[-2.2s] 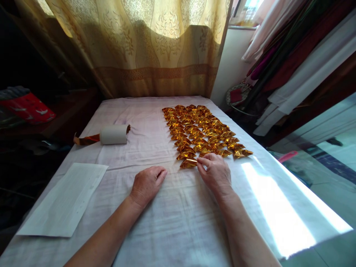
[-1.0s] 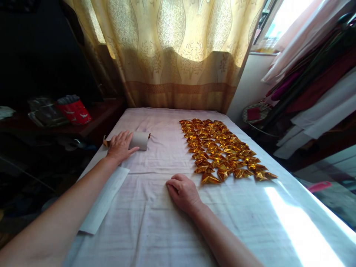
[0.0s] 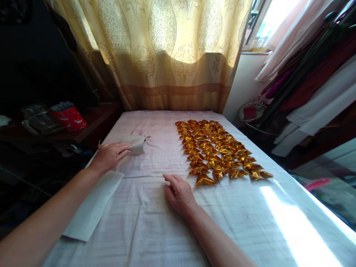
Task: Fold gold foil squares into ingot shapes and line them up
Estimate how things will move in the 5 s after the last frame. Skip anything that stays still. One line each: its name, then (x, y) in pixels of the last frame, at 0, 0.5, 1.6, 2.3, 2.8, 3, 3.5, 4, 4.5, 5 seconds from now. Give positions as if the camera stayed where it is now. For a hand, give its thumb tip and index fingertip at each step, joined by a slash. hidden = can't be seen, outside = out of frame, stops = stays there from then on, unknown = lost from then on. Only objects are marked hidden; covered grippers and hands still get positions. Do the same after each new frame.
gold foil square with white back: (132, 145) (156, 178) (160, 201) (162, 191) (161, 188) (162, 191) stops
left hand: (130, 150)/(131, 148) (153, 187)/(148, 191) (156, 201)/(154, 202) (155, 185)/(155, 185) (157, 183)/(159, 180) (158, 184)/(161, 183) (157, 183)/(157, 182) (155, 182)/(156, 182) stops
right hand: (169, 186)/(162, 176) (166, 195)/(156, 191) (171, 198)/(170, 205) (173, 184)/(172, 183) (174, 184)/(171, 175) (173, 185)/(170, 179) (175, 185)/(172, 187) stops

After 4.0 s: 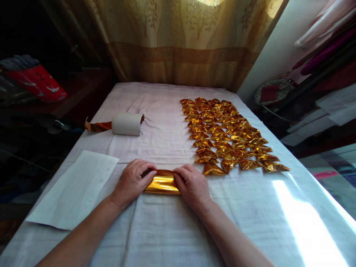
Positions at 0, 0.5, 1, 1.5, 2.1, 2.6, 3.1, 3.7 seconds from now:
left hand: (154, 171)/(154, 171) (153, 171)/(154, 171) (153, 171)/(155, 172) (159, 182)/(155, 183) (158, 189)/(155, 179) (165, 191)/(155, 181) (158, 191)/(155, 179) (133, 181)/(141, 170)
right hand: (176, 174)/(172, 174) (177, 173)/(174, 174) (176, 173)/(174, 175) (171, 176)/(170, 178) (165, 189)/(168, 183) (174, 191)/(171, 183) stops

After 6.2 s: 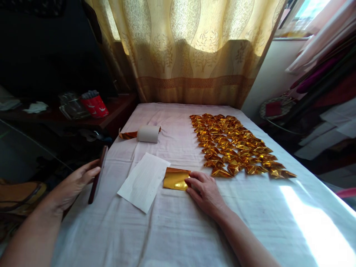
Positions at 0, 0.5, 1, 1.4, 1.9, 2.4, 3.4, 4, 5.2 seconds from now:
white paper sheet: (144, 182) (144, 182) (144, 182) (144, 182) (125, 172) (116, 176) (112, 175) stops
smartphone in dark red case: (98, 174) (98, 175) (110, 174) (113, 170) (113, 170) hidden hidden hidden hidden
left hand: (106, 167)/(103, 161) (93, 165)/(109, 167) (119, 170)/(111, 165) (128, 174)/(118, 173) (111, 171)/(105, 180) (109, 172)/(105, 170) (174, 186)/(171, 187) (169, 179)/(163, 185) (169, 180)/(163, 184)
right hand: (188, 187)/(185, 182) (188, 187)/(185, 182) (189, 187)/(185, 182) (189, 187)/(185, 182) (189, 187)/(185, 182) (189, 186)/(185, 182) (186, 186)/(183, 186) (189, 178)/(191, 184) (187, 178)/(186, 180)

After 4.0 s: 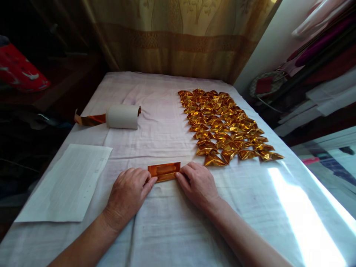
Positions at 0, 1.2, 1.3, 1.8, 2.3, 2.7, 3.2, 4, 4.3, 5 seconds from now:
left hand: (154, 177)/(147, 184) (154, 177)/(147, 183) (154, 177)/(147, 183) (154, 177)/(147, 182) (177, 210)/(179, 184) (160, 213)/(164, 186) (152, 186)/(154, 179) (149, 178)/(146, 177) (149, 179)/(147, 173) (147, 182)/(145, 167)
right hand: (178, 172)/(181, 178) (177, 173)/(175, 175) (173, 174)/(175, 175) (179, 174)/(177, 174) (180, 174)/(177, 173) (179, 173)/(177, 173) (180, 174)/(177, 170) (182, 178)/(179, 176) (184, 178)/(181, 177) (184, 178)/(184, 163)

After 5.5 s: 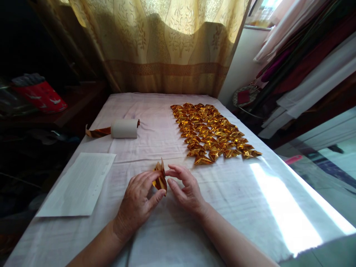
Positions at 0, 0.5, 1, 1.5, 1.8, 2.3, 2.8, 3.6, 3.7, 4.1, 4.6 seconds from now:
left hand: (162, 191)/(161, 176) (149, 180)/(151, 178) (148, 182)/(156, 180) (157, 192)/(158, 191) (156, 190)/(155, 191) (157, 187)/(153, 190) (156, 186)/(151, 190) (155, 186)/(153, 186) (156, 186)/(154, 186) (162, 185)/(157, 183) (154, 190)/(155, 182)
right hand: (170, 180)/(168, 167) (170, 179)/(170, 163) (172, 178)/(168, 178) (172, 186)/(168, 187) (174, 182)/(174, 183) (172, 177)/(178, 181) (173, 176)/(178, 178) (176, 178)/(179, 179) (176, 178)/(179, 180) (176, 178)/(178, 179) (176, 176)/(175, 177)

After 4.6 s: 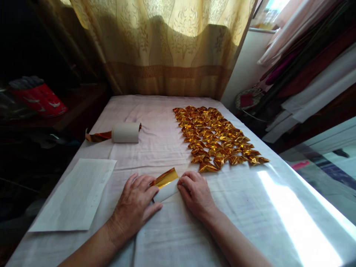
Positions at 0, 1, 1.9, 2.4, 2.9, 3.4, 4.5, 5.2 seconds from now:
gold foil square with white back: (166, 185) (164, 179) (159, 180) (157, 180) (159, 177) (159, 173) stops
left hand: (157, 199)/(158, 191) (152, 183)/(151, 183) (146, 174)/(147, 169) (150, 178)/(152, 178) (159, 192)/(159, 187) (150, 179)/(152, 174) (161, 193)/(168, 182) (162, 195)/(166, 182)
right hand: (180, 184)/(179, 185) (179, 175)/(178, 176) (180, 185)/(165, 176) (171, 186)/(165, 185) (168, 188)/(165, 187) (170, 176)/(167, 176) (168, 171)/(171, 177) (169, 171)/(170, 170)

